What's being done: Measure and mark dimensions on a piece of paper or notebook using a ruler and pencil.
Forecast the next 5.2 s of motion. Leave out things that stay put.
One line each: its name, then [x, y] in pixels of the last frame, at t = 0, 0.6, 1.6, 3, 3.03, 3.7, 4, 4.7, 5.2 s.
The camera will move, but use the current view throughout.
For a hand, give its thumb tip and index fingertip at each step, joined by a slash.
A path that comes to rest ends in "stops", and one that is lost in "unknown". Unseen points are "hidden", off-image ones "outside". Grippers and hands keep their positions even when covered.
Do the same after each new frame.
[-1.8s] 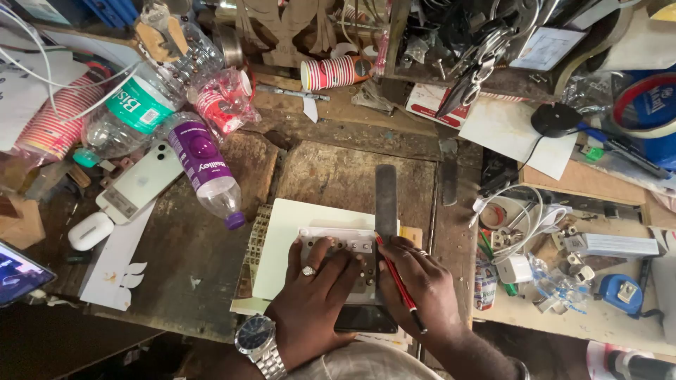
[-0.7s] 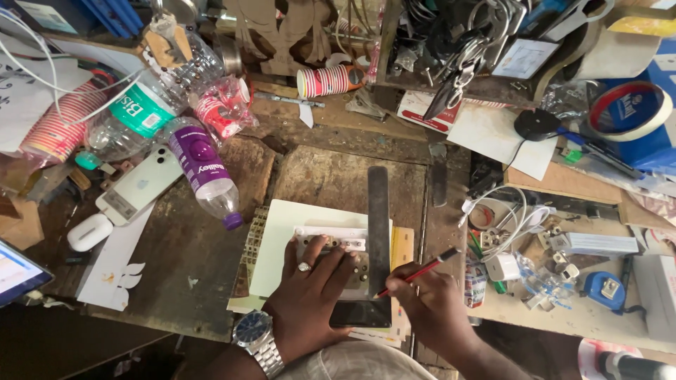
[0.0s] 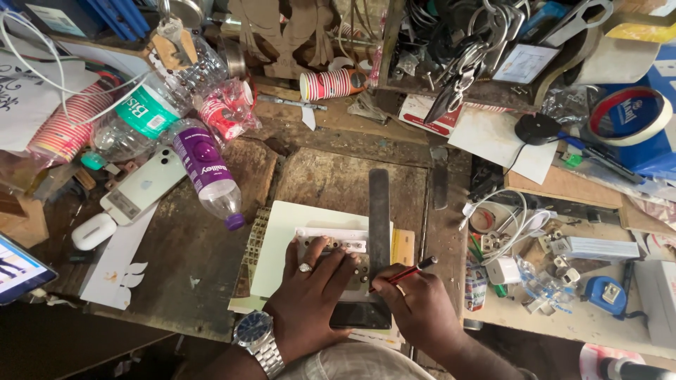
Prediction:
red and black pencil: [405, 274] [422, 298] [466, 335] [420, 313] [420, 313] [417, 308] [433, 301] [384, 284] [384, 283]
metal L-shaped try square ruler: [379, 248] [379, 250] [425, 272] [377, 256] stops
white electrical switch and socket plate: [335, 264] [335, 265] [325, 263] [340, 279] stops
left hand: [350, 337]/[352, 257] [352, 329]/[351, 256] [339, 304]/[313, 274] [358, 341]/[365, 277] stops
right hand: [379, 284]/[380, 284] [407, 287]/[404, 276] [445, 328]/[455, 322] [399, 308]/[405, 302] [398, 308]/[404, 301] [394, 308]/[401, 297] [416, 292]/[418, 272] [372, 284]/[370, 260] [372, 283]/[370, 258]

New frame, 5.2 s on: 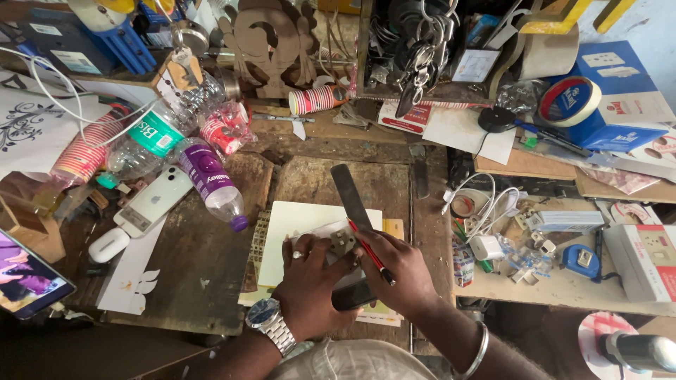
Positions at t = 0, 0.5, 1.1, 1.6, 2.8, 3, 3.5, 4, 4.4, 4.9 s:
red and black pencil: [371, 251] [390, 258] [405, 229] [391, 227] [393, 231] [405, 238] [410, 265] [440, 275] [429, 274] [396, 263]
metal L-shaped try square ruler: [364, 232] [363, 233] [363, 234] [363, 234] [363, 235] [363, 235] [376, 236] [414, 254] [400, 252] [392, 238]
left hand: [353, 314]/[358, 252] [351, 314]/[353, 254] [351, 314]/[352, 253] [351, 316]/[351, 256] [350, 316]/[352, 256] [351, 316]/[351, 256] [357, 317]/[350, 255] [347, 299]/[352, 253] [340, 299]/[332, 230] [329, 296]/[324, 222]
right hand: [361, 252]/[357, 231] [381, 258]/[375, 242] [396, 225]/[389, 223] [378, 227]/[375, 224] [379, 230]/[374, 227] [389, 230]/[382, 220] [391, 263]/[397, 259] [426, 276]/[430, 270] [415, 276]/[421, 265] [383, 269]/[381, 254]

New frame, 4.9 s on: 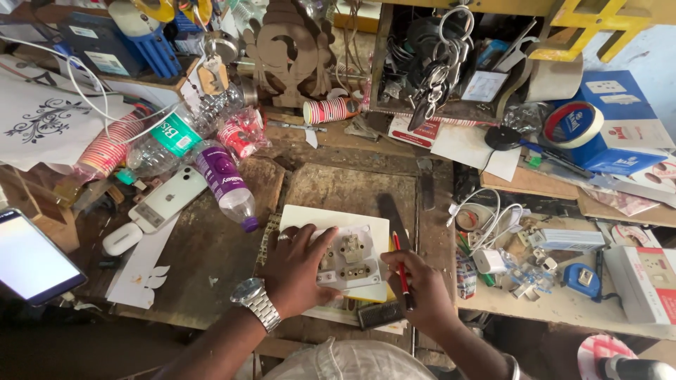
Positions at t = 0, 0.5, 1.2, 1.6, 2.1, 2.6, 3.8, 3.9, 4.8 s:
red and black pencil: [402, 270] [418, 265] [410, 235] [422, 233] [392, 213] [338, 218] [433, 250] [430, 254] [413, 257]
white electrical switch and socket plate: [342, 259] [355, 256] [363, 247] [370, 240] [361, 226] [329, 231] [342, 244] stops
left hand: [336, 299]/[335, 225] [361, 290]/[328, 238] [349, 284]/[326, 242] [334, 276]/[328, 251] [345, 310]/[347, 271] [343, 318]/[342, 259] [357, 308]/[335, 275] stops
right hand: [390, 275]/[388, 260] [402, 265]/[402, 253] [389, 230]/[381, 229] [400, 225]/[392, 224] [376, 215]/[373, 201] [336, 231]/[321, 210] [430, 260]/[440, 230] [424, 259]/[427, 255] [402, 254]/[397, 260]

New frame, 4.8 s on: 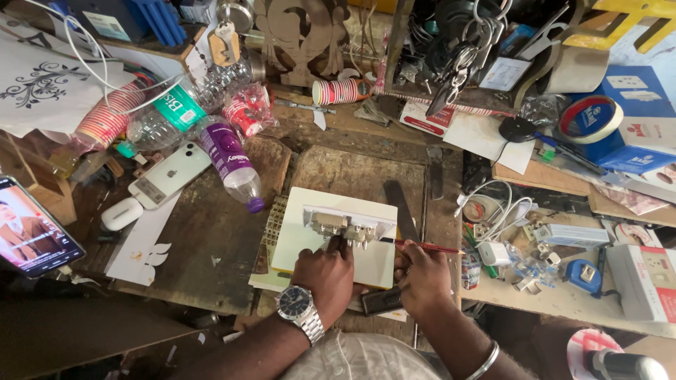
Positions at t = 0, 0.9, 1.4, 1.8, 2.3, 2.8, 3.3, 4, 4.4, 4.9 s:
red and black pencil: [420, 245] [403, 159] [246, 182] [252, 206] [252, 215] [282, 142] [443, 222] [418, 238] stops
white electrical switch and socket plate: [348, 227] [348, 221] [350, 220] [345, 221] [343, 224] [348, 219] [351, 218] [347, 218] [347, 217] [349, 211]
left hand: [362, 292]/[340, 255] [362, 288]/[340, 250] [359, 284]/[338, 252] [359, 279]/[339, 249] [346, 269]/[337, 254] [353, 275]/[336, 250] [362, 283]/[336, 240] [346, 268]/[338, 242] [350, 271]/[337, 246] [341, 263]/[334, 239]
right hand: [409, 242]/[403, 247] [394, 176]/[399, 161] [257, 193]/[247, 178] [270, 202]/[239, 198] [271, 208]/[247, 210] [280, 158]/[281, 146] [434, 220]/[433, 219] [410, 236]/[407, 239] stops

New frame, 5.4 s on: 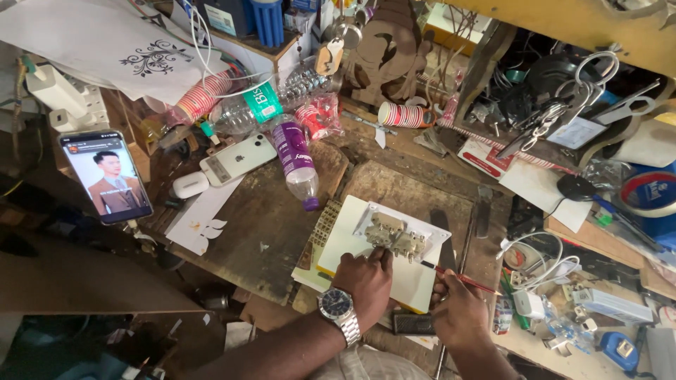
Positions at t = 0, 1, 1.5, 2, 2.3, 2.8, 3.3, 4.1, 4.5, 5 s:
red and black pencil: [461, 278] [422, 149] [305, 207] [310, 220] [309, 222] [443, 145] [463, 272] [462, 279] [467, 300] [463, 299]
left hand: [396, 307]/[381, 259] [396, 309]/[381, 256] [390, 294]/[377, 265] [383, 287]/[377, 260] [385, 294]/[376, 256] [391, 307]/[376, 251] [392, 306]/[379, 251] [390, 315]/[377, 256] stops
right hand: [449, 271]/[444, 276] [419, 160]/[420, 153] [317, 216]/[306, 203] [324, 220]/[312, 215] [325, 220]/[310, 218] [444, 156]/[441, 138] [450, 269]/[447, 272] [456, 285]/[482, 262] [460, 305]/[457, 296] [450, 289]/[441, 282]

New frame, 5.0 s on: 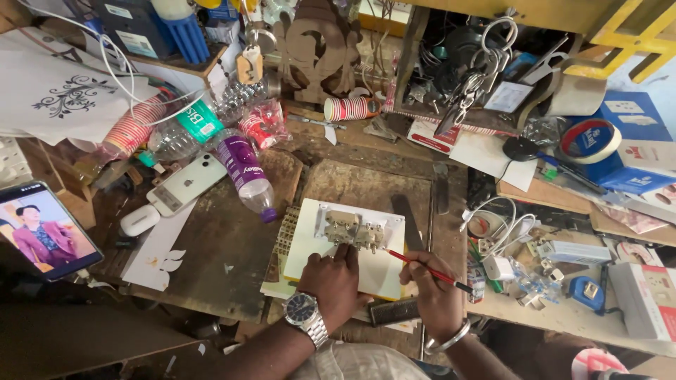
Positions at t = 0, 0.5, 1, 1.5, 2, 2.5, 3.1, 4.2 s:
red and black pencil: [429, 270] [426, 273] [421, 269] [418, 269] [420, 269] [375, 281] [339, 264] [339, 263]
left hand: [368, 302]/[347, 253] [369, 303]/[347, 256] [369, 301]/[348, 256] [366, 300]/[348, 255] [368, 299]/[347, 253] [365, 295]/[355, 271] [359, 288]/[356, 274] [355, 288]/[354, 275]
right hand: [415, 264]/[406, 259] [403, 265]/[398, 261] [397, 261]/[393, 258] [395, 259]/[392, 257] [394, 259]/[392, 258] [358, 276]/[355, 264] [332, 265]/[328, 253] [329, 261]/[326, 253]

